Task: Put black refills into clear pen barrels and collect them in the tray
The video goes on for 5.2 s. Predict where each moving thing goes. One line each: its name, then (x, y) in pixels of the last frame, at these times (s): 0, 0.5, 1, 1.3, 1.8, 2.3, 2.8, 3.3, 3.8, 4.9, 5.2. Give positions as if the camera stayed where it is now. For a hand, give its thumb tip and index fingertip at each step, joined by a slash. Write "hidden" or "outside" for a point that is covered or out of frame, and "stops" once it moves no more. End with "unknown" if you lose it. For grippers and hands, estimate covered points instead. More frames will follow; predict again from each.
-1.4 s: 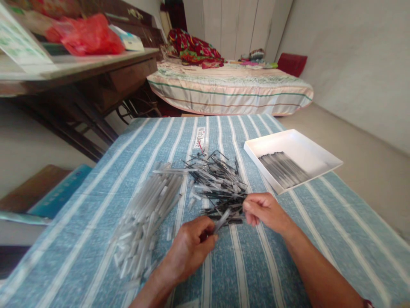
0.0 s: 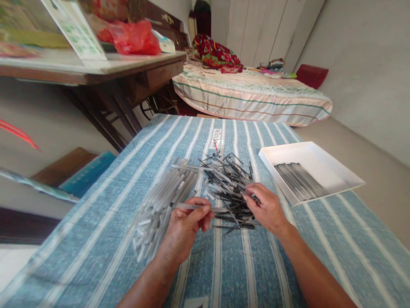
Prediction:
clear pen barrel: (191, 207) (199, 209) (203, 210) (203, 211) (207, 215) (211, 216) (219, 203) (309, 167) (307, 173) hidden hidden
left hand: (211, 206)/(210, 206) (215, 209)/(212, 208) (217, 211)/(215, 211) (217, 211)/(215, 212) (219, 212)/(215, 215) (221, 214)/(216, 216) (225, 210)/(224, 209) (227, 211)/(225, 211) (225, 212)/(225, 214) (198, 203)/(202, 201) (190, 203)/(192, 202)
right hand: (247, 197)/(244, 196) (234, 215)/(232, 218) (233, 219)/(229, 222) (232, 221)/(229, 218) (231, 222)/(233, 225) (232, 223)/(233, 229) (240, 208)/(238, 214) (321, 172)/(318, 174) (318, 180)/(317, 185) (276, 190)/(272, 190) (255, 205)/(248, 205)

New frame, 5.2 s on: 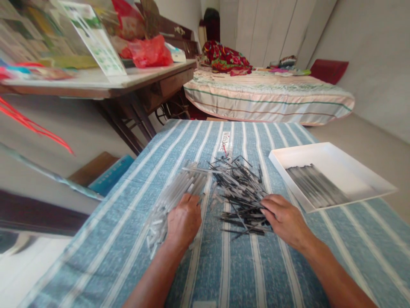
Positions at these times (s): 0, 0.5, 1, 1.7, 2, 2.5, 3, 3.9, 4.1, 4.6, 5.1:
clear pen barrel: hidden (189, 195) (204, 202) (220, 216) (222, 216) (227, 221) (227, 222) (232, 230) (236, 233) (240, 236) (240, 242)
black pen refill: hidden hidden hidden hidden hidden hidden (270, 222) (255, 231) (254, 228) (253, 231) (252, 237)
left hand: (199, 204)/(202, 203) (198, 208)/(199, 212) (202, 206)/(202, 206) (222, 218)/(227, 217) (224, 218)/(228, 220) (230, 225)/(237, 225) (235, 225)/(232, 225) (239, 232)/(239, 236) (240, 236)/(245, 239) (243, 240)/(249, 244) (243, 249)/(246, 254)
right hand: (264, 209)/(258, 209) (266, 212)/(258, 214) (262, 216)/(258, 217) (264, 217)/(262, 221) (270, 214)/(267, 218) (268, 216)/(261, 219) (272, 219)/(271, 225) (261, 232)/(261, 234) (260, 233)/(257, 229) (256, 235)/(251, 232) (254, 240)/(250, 240)

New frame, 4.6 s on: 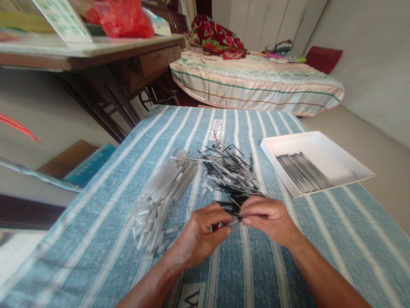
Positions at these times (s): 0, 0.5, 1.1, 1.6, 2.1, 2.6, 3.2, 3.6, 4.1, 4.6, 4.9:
black pen refill: (240, 218) (240, 224) (237, 224) (236, 225) (237, 226) (237, 227) (237, 226) hidden hidden hidden hidden
left hand: (231, 228)/(236, 231) (230, 236)/(234, 240) (227, 236)/(230, 242) (227, 237)/(230, 243) (231, 237)/(232, 240) (232, 240)/(232, 241) (231, 239)/(232, 241) stops
right hand: (243, 222)/(238, 219) (241, 227)/(237, 228) (238, 227)/(236, 229) (237, 229)/(237, 231) (240, 231)/(235, 227) (238, 230)/(236, 231) (237, 227)/(238, 228) (236, 224)/(243, 232) (235, 224)/(246, 235) (236, 220)/(247, 234) (236, 220)/(247, 234)

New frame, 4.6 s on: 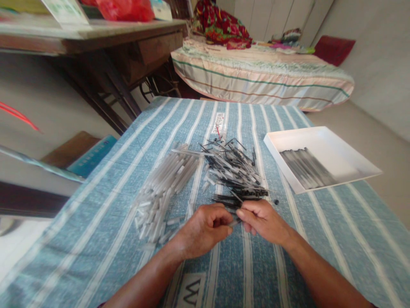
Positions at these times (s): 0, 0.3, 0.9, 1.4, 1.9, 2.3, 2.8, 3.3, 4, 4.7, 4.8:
clear pen barrel: (231, 224) (231, 223) (234, 217) (233, 217) (227, 208) (212, 201) (207, 195) (206, 192) (215, 199) (212, 195) (211, 195)
left hand: (230, 231)/(231, 233) (230, 229)/(231, 232) (231, 223)/(232, 232) (230, 222)/(229, 231) (228, 214)/(224, 219) (219, 198)/(214, 202) (212, 191)/(209, 195) (211, 190)/(208, 193) (222, 200)/(220, 202) (213, 191)/(208, 190) (213, 192)/(208, 191)
right hand: (238, 214)/(247, 228) (237, 213)/(248, 228) (236, 205)/(247, 224) (242, 203)/(254, 222) (251, 193)/(259, 212) (265, 187)/(273, 198) (249, 208)/(248, 210) (254, 207)/(255, 212) (250, 205)/(250, 204) (244, 210)/(243, 209) (243, 210)/(243, 208)

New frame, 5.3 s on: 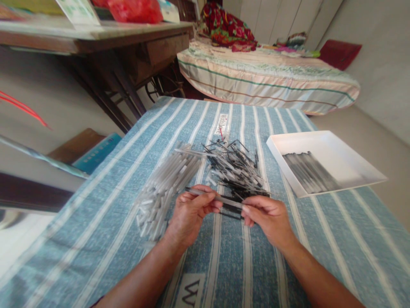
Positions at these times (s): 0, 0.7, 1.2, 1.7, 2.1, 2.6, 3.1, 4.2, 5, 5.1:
clear pen barrel: (214, 197) (215, 199) (216, 201) (215, 198) (306, 154) (320, 165) (319, 168) hidden hidden hidden
clear pen barrel: hidden hidden hidden hidden hidden hidden hidden (200, 187) (204, 189) (214, 194)
left hand: (216, 194)/(212, 192) (220, 196)/(218, 199) (222, 198)/(219, 203) (226, 198)/(224, 200) (224, 197)/(225, 199) (228, 202)/(227, 204) (228, 203)/(227, 207) (204, 189)/(206, 187) (207, 190)/(212, 183) (217, 199)/(225, 187)
right hand: (244, 208)/(242, 208) (244, 211)/(239, 209) (244, 213)/(237, 212) (240, 209)/(238, 214) (319, 167)/(316, 167) (331, 173)/(330, 176) (334, 178)/(331, 183) (240, 184)/(239, 184) (243, 193)/(238, 191) (238, 199)/(232, 197)

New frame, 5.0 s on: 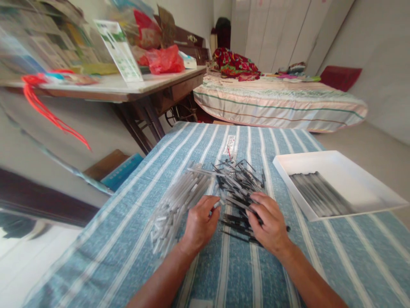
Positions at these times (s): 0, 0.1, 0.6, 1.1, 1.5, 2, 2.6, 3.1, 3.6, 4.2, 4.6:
clear pen barrel: (215, 206) (225, 212) (216, 209) (205, 203) (204, 203) (210, 211) (219, 214) (220, 215) (221, 214) (226, 219) (226, 220)
left hand: (218, 208)/(223, 201) (227, 217)/(235, 206) (219, 211)/(224, 207) (211, 205)/(214, 202) (209, 206)/(214, 204) (219, 215)/(225, 213) (224, 214)/(225, 211) (226, 215)/(226, 213) (226, 217)/(228, 215) (229, 221)/(234, 219) (228, 223)/(234, 221)
right hand: (252, 212)/(247, 210) (247, 218)/(242, 216) (245, 215)/(245, 217) (256, 213)/(251, 212) (256, 213)/(251, 213) (253, 216)/(248, 216) (244, 223)/(237, 224) (243, 222)/(237, 224) (244, 220)/(238, 220) (248, 220)/(243, 219) (248, 221)/(242, 221)

